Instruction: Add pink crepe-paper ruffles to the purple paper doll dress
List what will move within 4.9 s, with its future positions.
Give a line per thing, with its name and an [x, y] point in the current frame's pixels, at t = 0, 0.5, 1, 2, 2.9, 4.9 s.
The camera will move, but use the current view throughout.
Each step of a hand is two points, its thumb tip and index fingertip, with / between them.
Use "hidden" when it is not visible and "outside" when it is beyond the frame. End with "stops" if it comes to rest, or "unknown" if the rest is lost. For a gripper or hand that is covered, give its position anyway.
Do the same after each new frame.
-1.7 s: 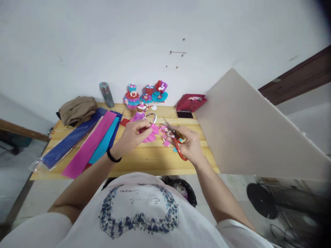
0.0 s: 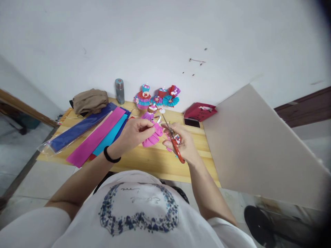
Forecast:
red and yellow handled scissors: [173, 138] [176, 137] [176, 139] [177, 137] [155, 148] hidden
pink crepe-paper ruffle: [153, 137] [154, 135] [153, 135] [155, 136] [144, 127] [152, 131]
thin white tape roll: [156, 121] [159, 120] [158, 119] [159, 119] hidden [156, 128]
left hand: [155, 129]/[152, 136] [158, 128]/[157, 135] [157, 128]/[155, 134] [157, 128]/[154, 135] [146, 119]/[143, 124] [153, 132]/[151, 133]
right hand: [161, 141]/[160, 127] [165, 143]/[163, 125] [163, 145]/[161, 129] [165, 145]/[165, 129] [153, 151]/[152, 147] unknown

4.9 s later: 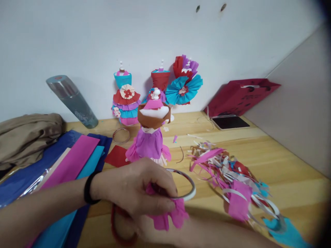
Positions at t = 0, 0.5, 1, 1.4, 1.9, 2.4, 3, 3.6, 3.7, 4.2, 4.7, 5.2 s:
pink crepe-paper ruffle: [169, 212] outside outside outside outside outside outside outside outside outside [157, 208] [152, 197]
thin white tape roll: [178, 185] [199, 241] hidden outside outside outside [194, 224] [201, 229] [199, 221] [198, 221] [192, 197] [181, 190]
left hand: [177, 213]/[168, 224] outside unknown

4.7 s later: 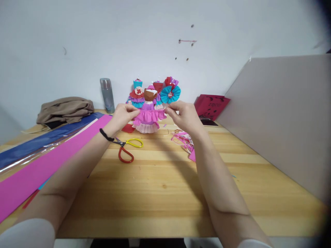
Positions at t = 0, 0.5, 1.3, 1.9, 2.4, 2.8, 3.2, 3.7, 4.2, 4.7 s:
red and yellow handled scissors: [126, 147] [126, 147] [126, 147] [126, 147] [126, 148] [131, 149] [134, 147] [145, 136] [163, 118] [166, 118]
pink crepe-paper ruffle: [149, 116] [148, 121] [142, 131] [146, 125] [137, 117] [138, 114] [133, 108] [133, 106] [143, 105] [145, 104]
thin white tape roll: [161, 107] [159, 111] hidden hidden [154, 118] [150, 111] [145, 105] [144, 100] [146, 94] [149, 86]
left hand: [141, 112]/[140, 114] [141, 118]/[142, 113] [142, 131]/[138, 132] [144, 122]/[142, 124] [137, 111]/[136, 111] [135, 107]/[140, 106] [130, 104]/[133, 102] [128, 101]/[131, 98] [141, 99]/[142, 105] [143, 101]/[142, 102]
right hand: [166, 108]/[169, 117] [164, 114]/[167, 120] [152, 121]/[161, 128] [157, 108]/[156, 117] [128, 149]/[129, 149] [135, 151]/[128, 148] [139, 150]/[132, 144] unknown

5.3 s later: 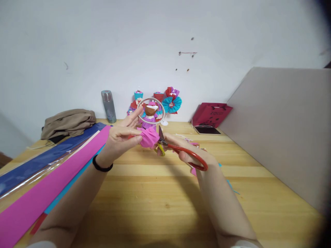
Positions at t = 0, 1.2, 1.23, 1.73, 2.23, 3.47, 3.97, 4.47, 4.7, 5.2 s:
red and yellow handled scissors: [172, 147] [173, 146] [173, 146] [172, 146] [172, 146] [157, 171] [147, 174] stops
pink crepe-paper ruffle: [149, 137] [149, 135] [149, 135] [147, 136] [146, 137] [129, 129] [132, 138] [135, 146] [133, 148] [143, 155]
thin white tape roll: [151, 111] [147, 108] [147, 107] [146, 109] [147, 110] [144, 111] [153, 138] [160, 159] [154, 167] [155, 166]
left hand: [145, 137]/[147, 134] [143, 138]/[146, 133] [143, 138]/[146, 133] [144, 140]/[143, 134] [141, 139]/[144, 135] [123, 121]/[122, 120] unknown
right hand: [165, 152]/[157, 150] [179, 153]/[160, 146] [180, 154]/[160, 146] [170, 154]/[160, 147] [166, 155]/[161, 148] [153, 180]/[153, 172] [175, 133]/[171, 126] [171, 159]/[167, 160] [165, 166]/[161, 167] [147, 155]/[147, 149]

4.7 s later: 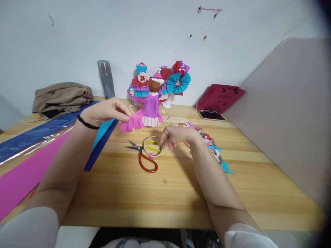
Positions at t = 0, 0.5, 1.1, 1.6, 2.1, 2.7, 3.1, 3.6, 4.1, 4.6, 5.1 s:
pink crepe-paper ruffle: [132, 123] [143, 133] [144, 131] [148, 129] [146, 128] [149, 123] [150, 123] [149, 119] [148, 119] [150, 120] [152, 119]
left hand: [133, 122]/[133, 121] [145, 131]/[143, 134] [141, 127]/[139, 130] [143, 125]/[147, 122] unknown
right hand: [165, 146]/[161, 146] [147, 132]/[148, 127] [147, 131]/[152, 130] [149, 131]/[154, 129] [151, 127]/[153, 127] [151, 124]/[154, 122] [156, 123]/[160, 123] [158, 118]/[161, 119] [157, 119]/[161, 120] [154, 118]/[160, 120] [155, 116]/[162, 119]

